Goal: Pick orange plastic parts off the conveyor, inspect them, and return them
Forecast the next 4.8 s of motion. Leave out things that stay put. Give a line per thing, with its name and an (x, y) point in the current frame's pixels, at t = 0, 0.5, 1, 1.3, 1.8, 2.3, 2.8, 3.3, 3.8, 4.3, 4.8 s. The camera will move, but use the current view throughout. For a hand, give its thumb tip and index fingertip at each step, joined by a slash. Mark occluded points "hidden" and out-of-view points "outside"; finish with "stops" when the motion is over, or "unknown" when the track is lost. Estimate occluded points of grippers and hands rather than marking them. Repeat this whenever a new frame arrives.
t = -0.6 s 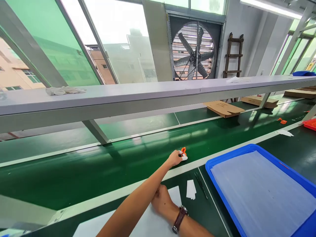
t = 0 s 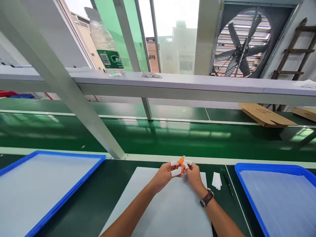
orange plastic part: (181, 164) (143, 168) (147, 159) (157, 160) (163, 160) (162, 159) (165, 161) (169, 146) (151, 135) stops
left hand: (184, 170)/(185, 167) (173, 176)/(178, 168) (175, 175)/(178, 170) (177, 179)/(179, 169) (178, 180)/(179, 171) (180, 180)/(179, 173) (171, 165)/(172, 165) (170, 148)/(168, 143) (183, 156)/(182, 153) (188, 181)/(189, 184) (192, 181)/(190, 187)
right hand: (183, 164)/(181, 163) (180, 172)/(181, 170) (180, 178)/(177, 171) (182, 176)/(181, 171) (181, 177)/(179, 172) (180, 177)/(180, 173) (184, 169)/(182, 176) (182, 178)/(179, 177) (185, 169)/(183, 172) (190, 166)/(185, 165) (187, 171)/(183, 169)

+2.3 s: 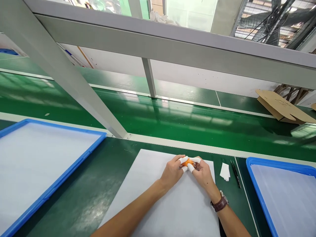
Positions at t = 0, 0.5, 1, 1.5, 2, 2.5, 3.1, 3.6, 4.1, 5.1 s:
orange plastic part: (188, 163) (188, 162) (182, 134) (169, 123) stops
left hand: (187, 168)/(187, 161) (179, 152)/(179, 152) (177, 133)/(175, 127) (193, 144)/(191, 140) (198, 172)/(198, 174) (202, 173)/(199, 176) (202, 173)/(193, 176) (202, 177)/(201, 178) (202, 178)/(200, 177) (203, 170)/(204, 168)
right hand: (189, 165)/(188, 161) (194, 159)/(190, 165) (190, 166)/(187, 164) (194, 158)/(191, 160) (200, 156)/(193, 153) (196, 160)/(191, 157) (196, 159)/(191, 159) (197, 159)/(191, 157) (197, 157)/(192, 157) (192, 170)/(192, 165)

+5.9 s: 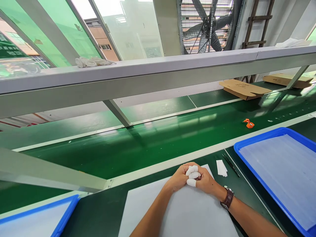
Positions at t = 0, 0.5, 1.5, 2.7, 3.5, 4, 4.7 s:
orange plastic part: (249, 124) (249, 124) (249, 124) (249, 124) (249, 124) (226, 136) (206, 193)
left hand: (199, 180)/(200, 175) (199, 178)/(199, 174) (201, 175)/(203, 172) (201, 179)/(200, 173) (208, 146)/(206, 143) (208, 139)/(204, 137) (180, 176)/(183, 168)
right hand: (190, 183)/(189, 177) (188, 183)/(187, 174) (190, 168)/(186, 171) (190, 173)/(186, 170) (189, 166)/(188, 167) (190, 166)/(188, 168) (189, 169)/(188, 164)

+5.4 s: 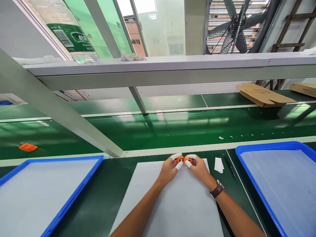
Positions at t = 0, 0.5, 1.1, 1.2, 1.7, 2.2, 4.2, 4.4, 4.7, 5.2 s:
orange plastic part: (183, 159) (179, 160) (183, 160) (183, 161) (184, 160) (185, 160) (151, 136) stops
left hand: (182, 162)/(181, 154) (182, 160)/(181, 156) (183, 166)/(184, 157) (183, 165)/(185, 157) (182, 165)/(184, 157) (181, 164)/(185, 160) (212, 190)/(212, 190) (203, 187)/(204, 189) (195, 190)/(198, 193) (198, 188)/(198, 192)

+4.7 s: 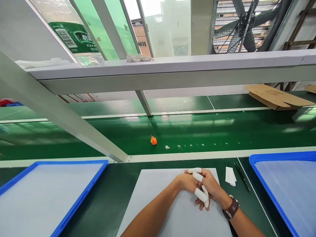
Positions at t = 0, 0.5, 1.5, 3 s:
left hand: (207, 208)/(210, 210) (210, 205)/(209, 208) (212, 205)/(211, 209) (190, 163)/(193, 160)

